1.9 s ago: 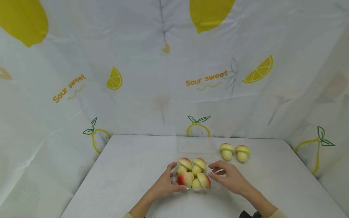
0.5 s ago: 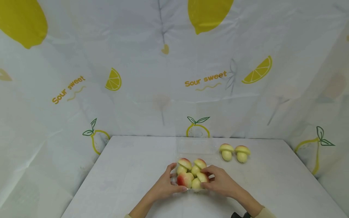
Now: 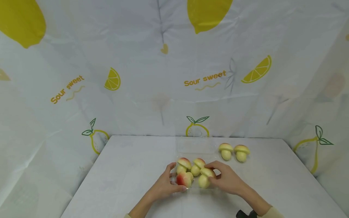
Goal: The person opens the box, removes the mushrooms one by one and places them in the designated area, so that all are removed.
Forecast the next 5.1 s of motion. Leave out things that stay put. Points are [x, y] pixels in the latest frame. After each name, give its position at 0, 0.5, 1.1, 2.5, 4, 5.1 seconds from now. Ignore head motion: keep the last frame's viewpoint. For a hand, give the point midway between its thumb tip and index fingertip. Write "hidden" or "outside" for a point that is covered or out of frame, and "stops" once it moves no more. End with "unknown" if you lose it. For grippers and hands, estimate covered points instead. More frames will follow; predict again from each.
yellow toy mushroom with red cap: [206, 178] [214, 174] [226, 166] [251, 147] [258, 155] [256, 155]
right hand: [211, 174] [220, 169] [234, 161] [261, 143] [265, 149] [266, 150]

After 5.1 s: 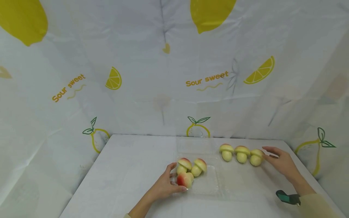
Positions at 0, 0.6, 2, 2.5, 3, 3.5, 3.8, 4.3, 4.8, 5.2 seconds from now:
right hand: [267, 152] [262, 151] [233, 158] [221, 164] [213, 167] [206, 167] [204, 165] [201, 164] [203, 162] [207, 161]

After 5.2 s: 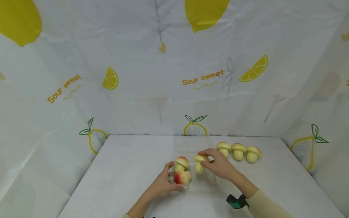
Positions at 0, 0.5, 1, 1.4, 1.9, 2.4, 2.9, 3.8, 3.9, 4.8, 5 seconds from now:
yellow toy mushroom with red cap: [201, 163] [208, 162] [219, 159] [227, 157] [235, 158] [244, 162] [248, 167] [250, 169] [251, 169] [247, 166] [247, 166]
right hand: [204, 159] [210, 158] [222, 154] [232, 152] [240, 152] [250, 158] [253, 162] [256, 164] [256, 164] [244, 162] [239, 162]

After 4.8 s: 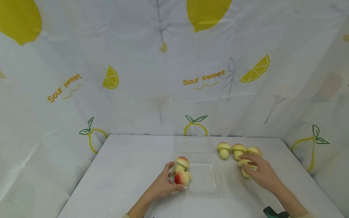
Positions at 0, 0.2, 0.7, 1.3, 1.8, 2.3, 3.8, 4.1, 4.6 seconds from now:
right hand: [244, 162] [240, 162] [228, 164] [214, 168] [204, 169] [198, 165] [186, 162] [187, 161] [192, 157]

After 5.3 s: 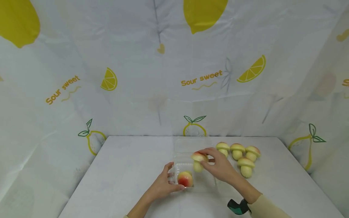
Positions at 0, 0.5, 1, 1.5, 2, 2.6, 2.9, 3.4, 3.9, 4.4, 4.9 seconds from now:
yellow toy mushroom with red cap: [199, 162] [210, 163] [222, 163] [237, 161] [254, 159] [263, 164] [263, 166] [263, 168] stops
right hand: [203, 158] [215, 159] [229, 159] [245, 157] [263, 155] [272, 159] [272, 161] [271, 163] [275, 162] [275, 161] [264, 159]

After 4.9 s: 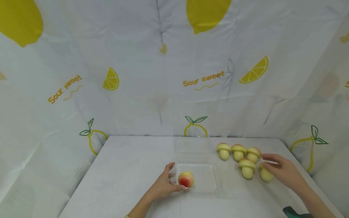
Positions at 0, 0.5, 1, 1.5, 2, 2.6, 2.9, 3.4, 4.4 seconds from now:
right hand: [266, 160] [251, 160] [236, 161] [219, 163] [206, 167] [195, 173] [191, 175] [189, 179] [185, 178]

